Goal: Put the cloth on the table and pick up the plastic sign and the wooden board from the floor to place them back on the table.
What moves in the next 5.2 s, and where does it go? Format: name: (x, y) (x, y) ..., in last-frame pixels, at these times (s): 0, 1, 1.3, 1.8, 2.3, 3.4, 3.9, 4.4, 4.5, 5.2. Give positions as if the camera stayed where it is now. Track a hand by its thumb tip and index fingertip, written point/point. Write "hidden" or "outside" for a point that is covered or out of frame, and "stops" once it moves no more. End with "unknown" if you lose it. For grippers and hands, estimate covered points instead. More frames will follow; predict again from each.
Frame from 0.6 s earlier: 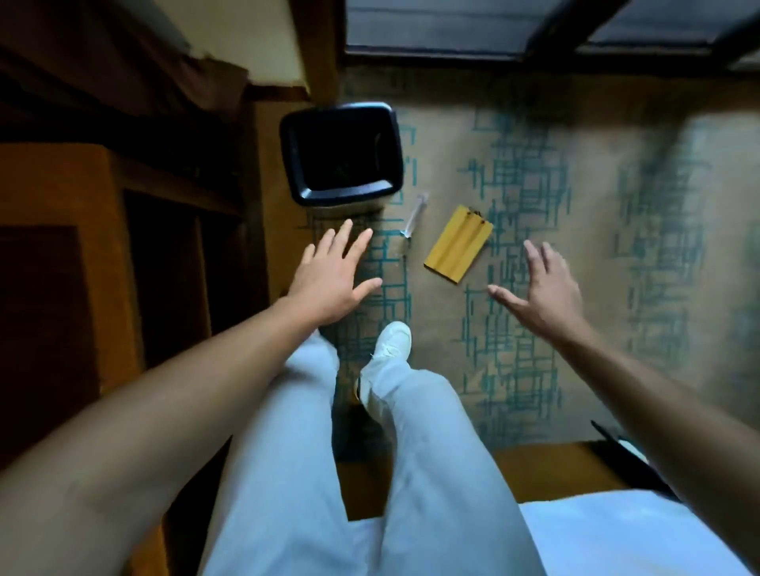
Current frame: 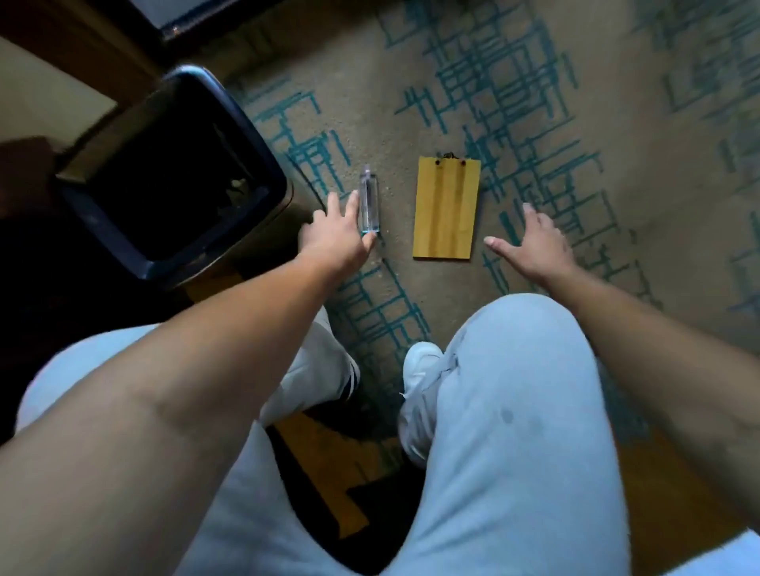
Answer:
clear plastic sign: (369, 203) (374, 199) (372, 197) (387, 174) (420, 71) hidden hidden hidden hidden hidden
wooden clipboard: (446, 208) (446, 208) (434, 204) (463, 182) (501, 101) hidden hidden hidden hidden hidden
left hand: (374, 229)/(352, 189) (374, 205)/(365, 202) (369, 205)/(363, 203) (386, 177)/(380, 168) (416, 62)/(413, 31) unknown
right hand: (489, 236)/(532, 204) (445, 229)/(474, 209) (443, 224)/(447, 225) (488, 185)/(485, 184) (534, 99)/(533, 107) unknown

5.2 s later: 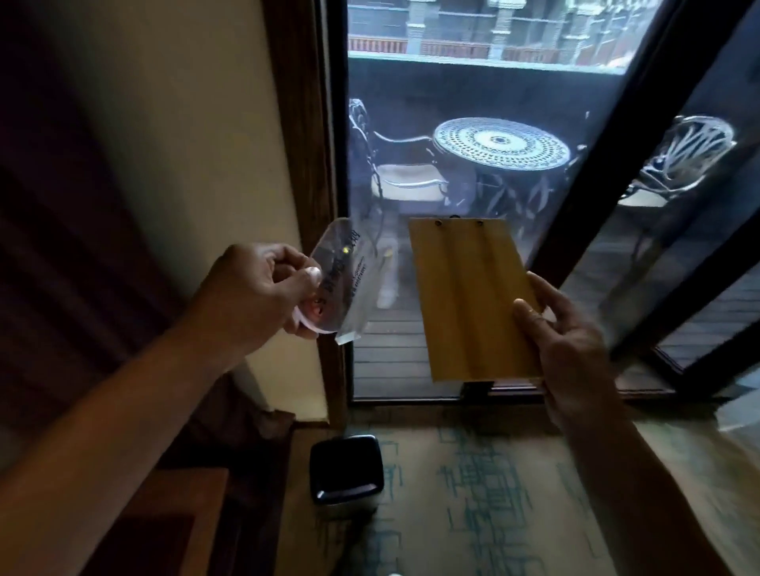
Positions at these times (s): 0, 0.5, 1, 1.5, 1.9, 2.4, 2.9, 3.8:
clear plastic sign: (344, 279) (158, 367) outside outside outside outside outside outside
wooden clipboard: (474, 299) (317, 319) (69, 498) outside outside outside outside outside
left hand: (316, 273)/(316, 280) (128, 409)/(150, 404) outside outside outside outside outside outside
right hand: (518, 300)/(530, 272) (351, 311)/(343, 291) (111, 462)/(111, 450) outside outside outside outside outside

